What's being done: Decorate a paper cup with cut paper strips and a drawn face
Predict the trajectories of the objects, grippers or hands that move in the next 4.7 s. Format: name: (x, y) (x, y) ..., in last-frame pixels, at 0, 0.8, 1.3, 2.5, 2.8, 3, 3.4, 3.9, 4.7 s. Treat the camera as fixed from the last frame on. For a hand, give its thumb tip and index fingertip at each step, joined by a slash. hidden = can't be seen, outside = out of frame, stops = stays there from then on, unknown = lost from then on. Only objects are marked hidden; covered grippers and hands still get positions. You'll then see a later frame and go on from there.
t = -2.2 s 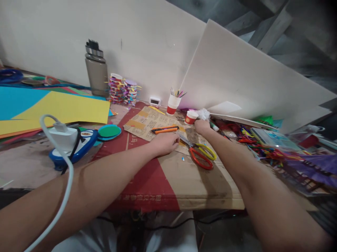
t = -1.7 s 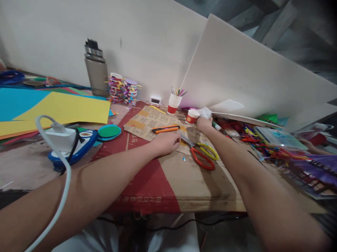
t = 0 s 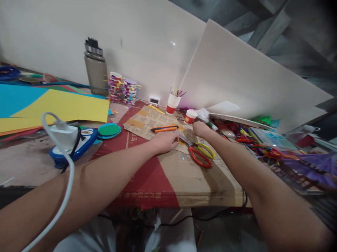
left hand: (178, 143)/(177, 143) (177, 142)/(176, 143) (176, 141)/(175, 142) (175, 142)/(175, 142) (176, 143)/(176, 142) (176, 142)/(175, 142) (176, 142)/(175, 142) (176, 142)/(176, 142) (173, 137)/(175, 138)
right hand: (194, 131)/(193, 130) (189, 130)/(186, 130) (189, 134)/(188, 134) unknown

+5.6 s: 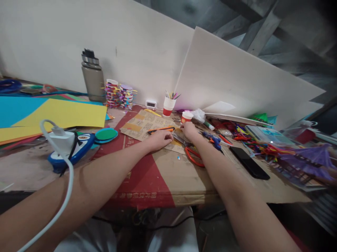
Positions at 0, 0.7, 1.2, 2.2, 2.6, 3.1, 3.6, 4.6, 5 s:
left hand: (171, 140)/(172, 142) (171, 140)/(172, 142) (172, 141)/(172, 142) (173, 141)/(173, 143) (173, 141)/(173, 144) (172, 141)/(172, 143) (171, 142)/(172, 144) (162, 131)/(159, 128) (159, 134)/(157, 133)
right hand: (181, 129)/(180, 129) (185, 131)/(184, 131) (187, 130)/(186, 130) (185, 131)/(185, 131) (188, 130)/(187, 132) (189, 130)/(186, 130) (190, 127)/(190, 127) (182, 126)/(176, 128) (164, 135)/(164, 139)

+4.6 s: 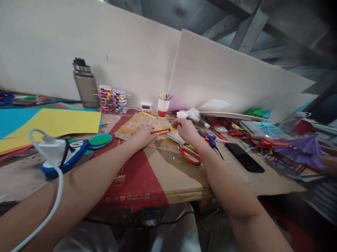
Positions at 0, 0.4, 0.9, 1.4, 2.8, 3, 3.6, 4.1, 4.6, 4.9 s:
left hand: (156, 133)/(154, 130) (153, 136)/(153, 135) (159, 135)/(155, 138) stops
right hand: (175, 127)/(169, 129) (157, 137)/(158, 140) (197, 133)/(196, 134) (188, 133)/(190, 131) (190, 131)/(191, 124) (191, 130)/(191, 124) (201, 113)/(200, 113) (183, 124)/(179, 123) (144, 189)/(141, 187) (188, 125)/(187, 126)

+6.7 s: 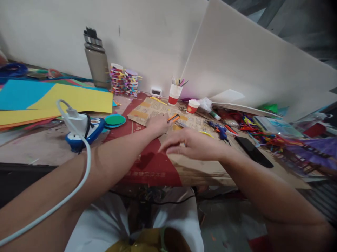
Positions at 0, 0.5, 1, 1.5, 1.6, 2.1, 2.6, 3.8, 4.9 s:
right hand: (165, 154)/(158, 158) (205, 120)/(202, 119) (202, 121)/(200, 119) (209, 100)/(208, 102) (207, 105)/(205, 106) (202, 123)/(200, 123) (199, 118)/(197, 119) (165, 168)/(158, 190) (162, 250)/outside

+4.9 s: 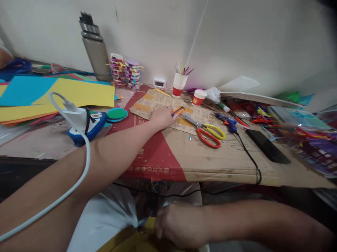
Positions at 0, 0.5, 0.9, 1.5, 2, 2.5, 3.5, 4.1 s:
orange and black utility knife: (177, 112) (176, 111) (172, 113) (160, 106) (157, 108) (156, 106) stops
scissors with red and yellow handles: (204, 131) (204, 131) (204, 131) (202, 131) (196, 120) (202, 118) (205, 120) (205, 120)
left hand: (177, 115)/(171, 113) (177, 115)/(170, 113) (173, 117)/(169, 114) (161, 99)/(155, 108) (158, 100)/(147, 106) (161, 93)/(161, 100) (182, 113)/(183, 114) (183, 115)/(179, 115)
right hand: (166, 238)/(165, 242) (156, 220)/(151, 214) (181, 100)/(174, 102) (193, 127)/(193, 123) (191, 112)/(193, 111) (184, 113)/(182, 109) (178, 113)/(179, 111) (177, 112)/(179, 111)

